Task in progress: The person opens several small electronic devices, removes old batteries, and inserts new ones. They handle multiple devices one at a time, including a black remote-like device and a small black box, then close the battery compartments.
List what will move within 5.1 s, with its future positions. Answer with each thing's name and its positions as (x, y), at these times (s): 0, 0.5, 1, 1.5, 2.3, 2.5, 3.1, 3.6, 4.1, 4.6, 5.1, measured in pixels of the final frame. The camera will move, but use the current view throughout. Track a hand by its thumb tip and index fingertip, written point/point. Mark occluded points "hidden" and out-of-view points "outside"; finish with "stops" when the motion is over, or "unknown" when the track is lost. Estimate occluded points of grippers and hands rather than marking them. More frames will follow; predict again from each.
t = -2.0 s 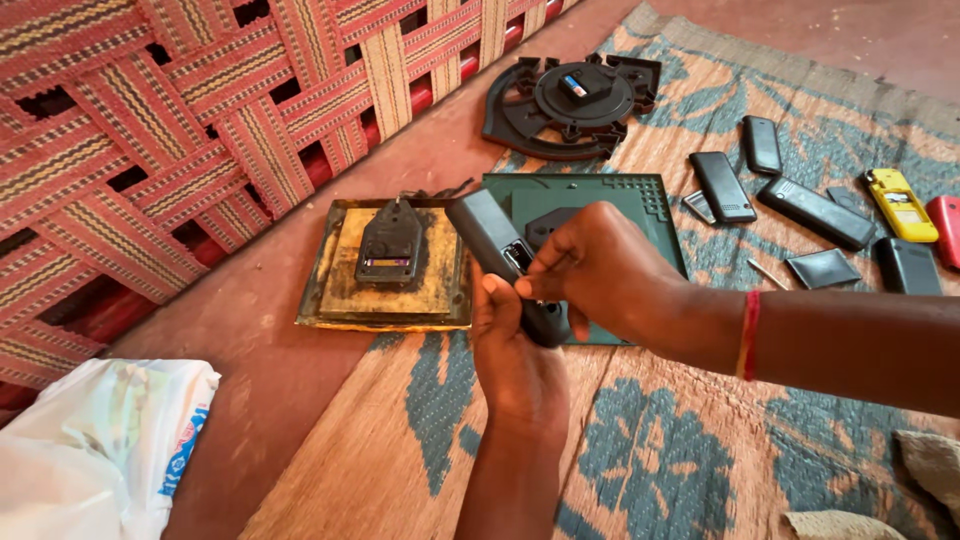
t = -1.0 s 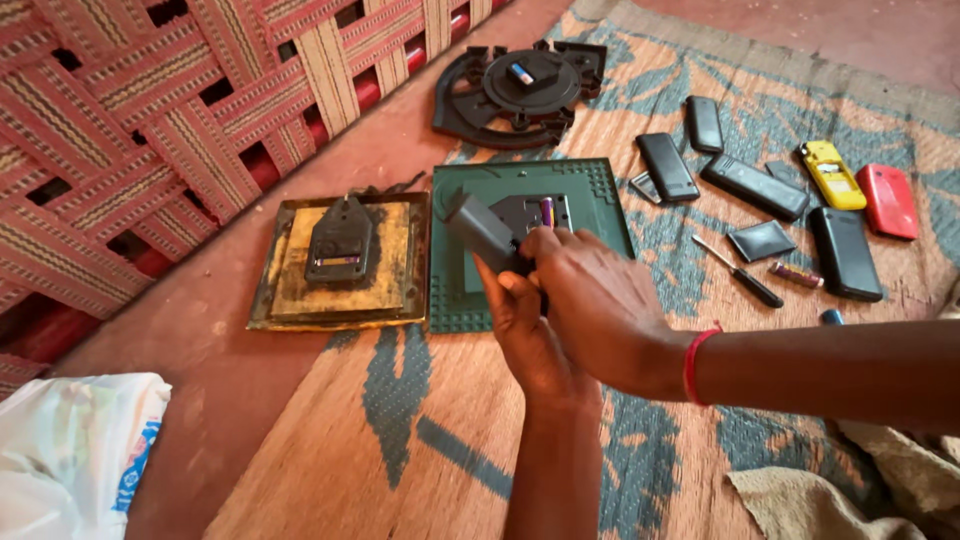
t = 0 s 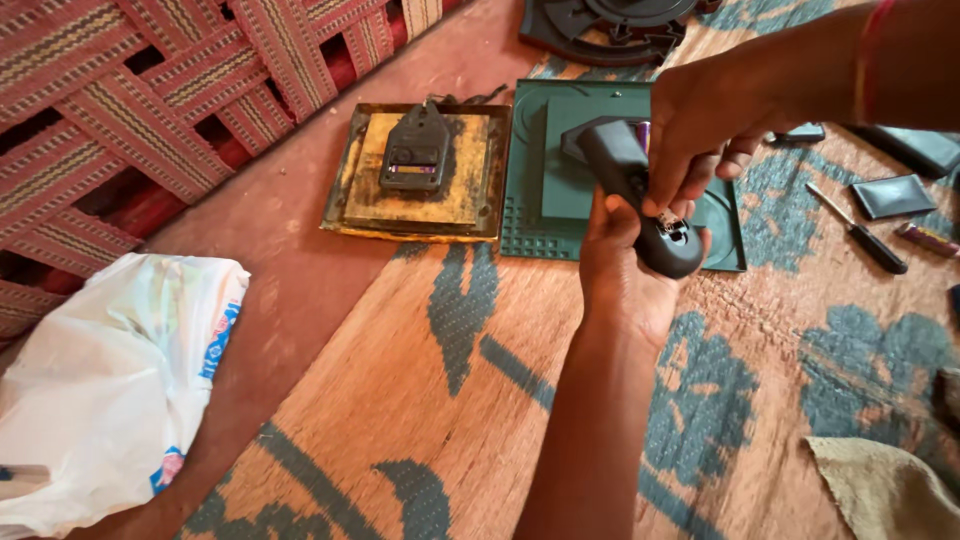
black remote control: (639, 195) (637, 189) (573, 181) (680, 223) (816, 239) (786, 173) (654, 115) (689, 108) (710, 94) outside (725, 58)
black and white AAA battery: (662, 214) (663, 205) (606, 166) hidden hidden hidden (782, 232) stops
black phone with speaker grille: (798, 132) (798, 132) (798, 132) (798, 132) (798, 132) (798, 132) (798, 132) (798, 132) (798, 132) (800, 70) (825, 192)
long black device: (909, 147) (909, 147) (909, 147) (909, 147) (909, 147) (909, 147) (909, 147) (903, 157) (872, 210) stops
left hand: (610, 194)/(624, 161) (613, 182)/(622, 147) (554, 184)/(556, 141) (646, 211)/(670, 195) (799, 222)/(813, 207) (771, 146)/(793, 138) (656, 92)/(672, 89) (693, 86)/(708, 82) (713, 77)/(732, 72) outside (724, 26)/(753, 41)
right hand: (664, 210)/(708, 201) (666, 191)/(689, 190) (596, 197)/(633, 194) (769, 215)/(793, 221) (924, 258)/(926, 243) (868, 136)/(858, 108) (808, 98)/(812, 59) (831, 182)/(846, 155) (827, 149)/(836, 154) (763, 152)/(807, 104) (848, 98)/(904, 42)

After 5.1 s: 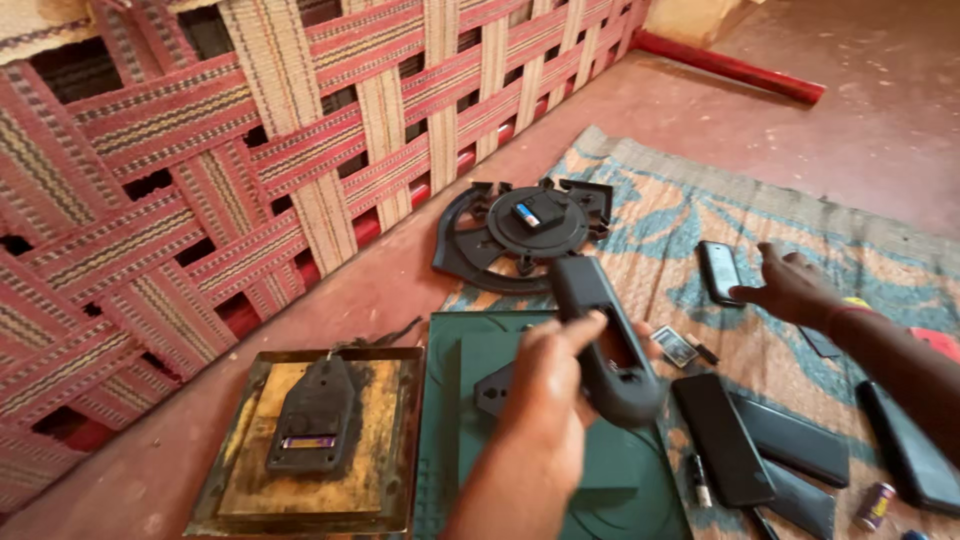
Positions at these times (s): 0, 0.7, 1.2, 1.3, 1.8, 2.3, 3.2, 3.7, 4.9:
black remote control: (606, 339) (653, 408) (679, 432) (683, 429) (717, 403) (614, 218) (479, 323) (561, 347) (623, 387)
black phone with speaker grille: (722, 438) (722, 438) (722, 438) (722, 438) (722, 438) (722, 438) (722, 438) (722, 438) (797, 359)
small black phone: (722, 273) (653, 277) stops
yellow phone: (857, 305) (857, 305) (851, 340) (816, 342) (743, 310) stops
left hand: (597, 313)/(627, 320) (644, 384)/(665, 382) (670, 402)/(692, 401) (675, 403)/(696, 402) (703, 375)/(726, 375) (606, 194)/(632, 189) (492, 317)/(506, 307) (562, 334)/(588, 329) (619, 366)/(649, 371)
right hand: (735, 291)/(763, 243) (685, 282)/(693, 257) (812, 323)/(862, 334) (782, 318)/(822, 330) (856, 424)/(894, 396) (835, 372)/(832, 364) (536, 459)/(511, 358) (573, 457)/(545, 362) (787, 369)/(732, 330)

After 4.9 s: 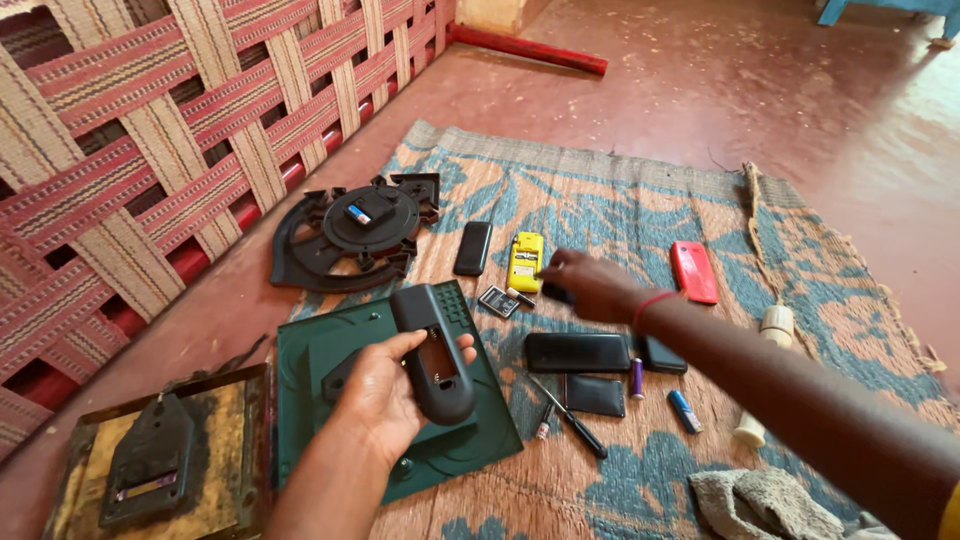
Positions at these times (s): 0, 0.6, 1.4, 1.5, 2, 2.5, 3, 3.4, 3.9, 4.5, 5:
black remote control: (430, 351) (440, 361) (429, 356) (434, 353) (436, 354) (440, 358) (438, 362) (445, 371) (460, 373) (451, 377) (451, 363)
black and white AAA battery: (521, 299) (518, 299) (466, 303) (452, 307) (435, 348) (438, 361) (437, 365) (439, 376) (456, 398) (449, 396) (449, 376)
black phone with speaker grille: (559, 291) (599, 277) stops
left hand: (421, 334)/(452, 331) (416, 344)/(453, 342) (415, 351)/(425, 337) (420, 351)/(427, 335) (421, 350)/(431, 340) (425, 354)/(432, 337) (426, 358)/(438, 340) (430, 366)/(441, 352) (437, 360)/(453, 357) (430, 361)/(447, 363) (432, 342)/(452, 338)
right hand: (575, 299)/(533, 279) (532, 299)/(517, 288) (473, 297)/(464, 285) (460, 303)/(453, 290) (438, 356)/(436, 326) (445, 372)/(438, 339) (445, 376)/(438, 345) (448, 387)/(439, 362) (448, 374)/(453, 357) (442, 377)/(450, 354) (451, 351)/(448, 345)

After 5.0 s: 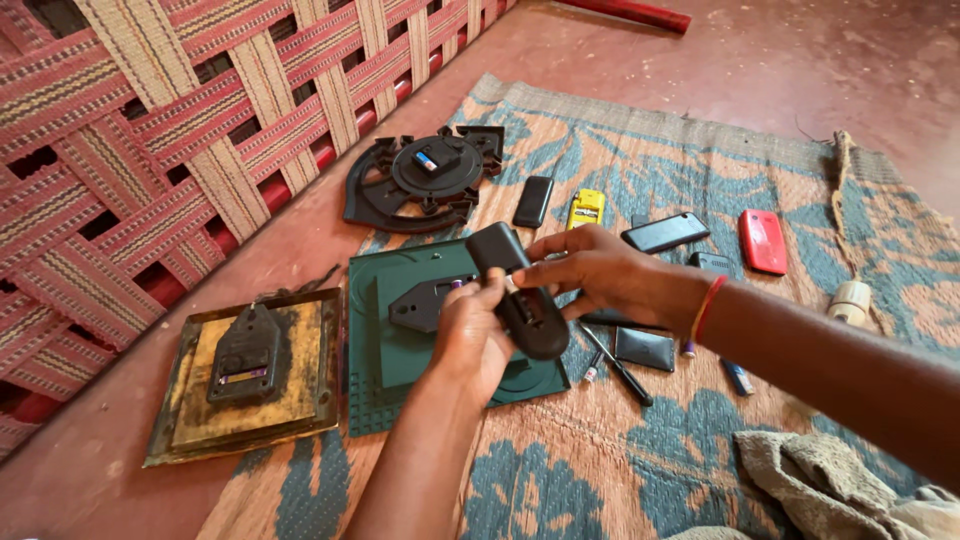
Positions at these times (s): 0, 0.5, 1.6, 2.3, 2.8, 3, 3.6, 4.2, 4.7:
black remote control: (518, 289) (531, 277) (456, 236) (527, 264) (530, 281) (521, 287) (479, 295) (464, 303) (458, 303)
black and white AAA battery: (518, 297) (528, 280) (453, 237) (524, 263) (529, 284) (521, 291) (485, 313) (474, 318) (464, 321)
black battery cover: hidden hidden hidden hidden hidden (601, 211) (476, 265) (467, 294) (460, 270)
black phone with speaker grille: (665, 233) (665, 233) (665, 233) (665, 233) (632, 231) (639, 248) stops
left hand: (500, 269)/(519, 268) (535, 278)/(557, 267) (454, 232)/(465, 218) (528, 260)/(534, 242) (514, 270)/(533, 254) (506, 274)/(526, 257) (457, 284)/(471, 259) (446, 296)/(456, 271) (439, 294)/(454, 266)
right hand: (521, 274)/(515, 273) (527, 265)/(541, 267) (619, 245)/(612, 221) (623, 199)/(621, 187) (647, 221)/(661, 212) (597, 195)/(603, 188) (484, 242)/(472, 234) (469, 272)/(461, 263) (473, 247)/(460, 235)

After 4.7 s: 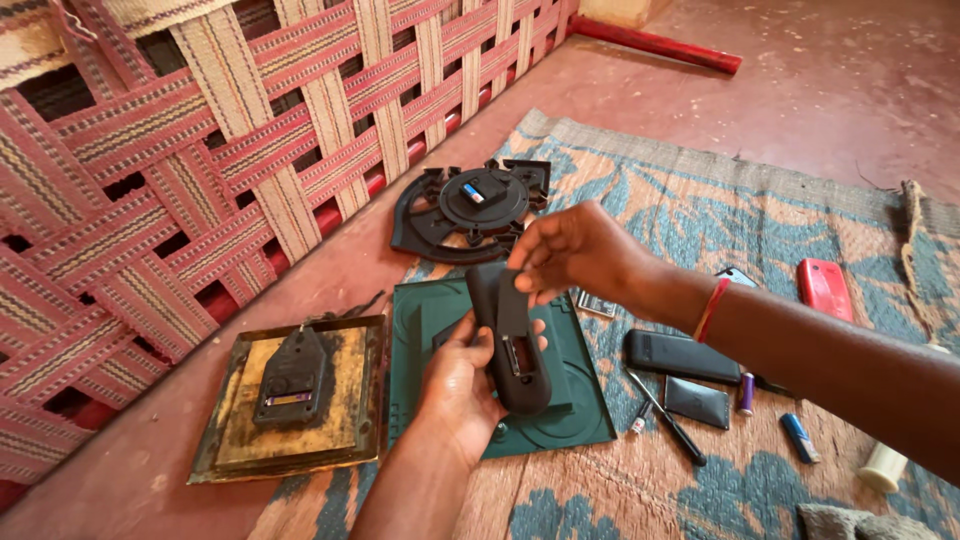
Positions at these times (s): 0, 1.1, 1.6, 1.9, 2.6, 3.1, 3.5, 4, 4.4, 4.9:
black remote control: (509, 337) (479, 324) (472, 324) (472, 325) (469, 334) (454, 331) (458, 325) (478, 335) (484, 335) (500, 343)
black battery cover: (513, 305) (499, 331) (491, 331) (490, 333) (483, 345) (470, 346) (472, 339) (489, 341) (493, 338) (523, 346)
left hand: (490, 328)/(506, 300) (474, 336)/(467, 300) (467, 335)/(460, 296) (482, 321)/(473, 305) (481, 331)/(476, 321) (471, 328)/(462, 317) (469, 322)/(461, 316) (490, 359)/(482, 324) (498, 361)/(485, 322) (498, 365)/(488, 323)
right hand: (528, 282)/(515, 270) (531, 328)/(532, 326) (525, 332)/(524, 329) (511, 334)/(518, 333) (492, 345)/(511, 370) (486, 368)/(486, 369) (485, 359)/(487, 359) (518, 348)/(508, 357) (517, 366)/(514, 324) (529, 376)/(538, 349)

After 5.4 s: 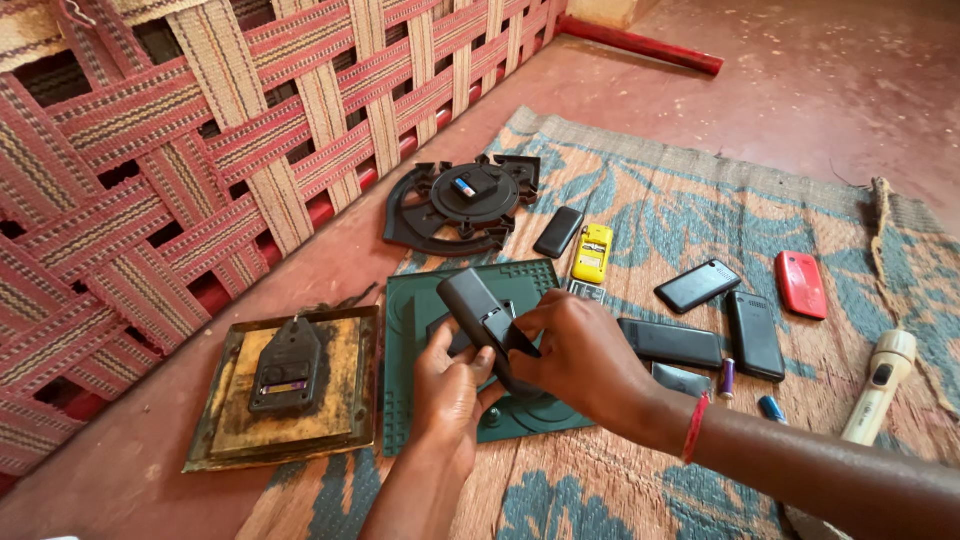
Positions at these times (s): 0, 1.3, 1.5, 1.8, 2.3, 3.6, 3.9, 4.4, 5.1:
black remote control: (490, 330) (470, 319) (479, 317) (481, 313) (486, 318) (502, 312) (500, 313) (485, 310) (459, 343)
black battery cover: (507, 332) (482, 323) (489, 323) (494, 316) (496, 317) (508, 312) (506, 313) (496, 317) (467, 342)
left hand: (490, 352)/(480, 314) (472, 313)/(478, 318) (475, 317)/(482, 314) (480, 328)/(473, 307) (483, 329)/(480, 310) (517, 333)/(512, 305) (514, 337)/(508, 302) (487, 335)/(478, 292) (457, 363)/(458, 322)
right hand: (514, 363)/(519, 341) (507, 327)/(501, 339) (506, 336)/(510, 332) (499, 342)/(516, 314) (505, 343)/(518, 317) (526, 325)/(510, 311) (523, 326)/(506, 310) (511, 355)/(480, 290) (479, 371)/(485, 324)

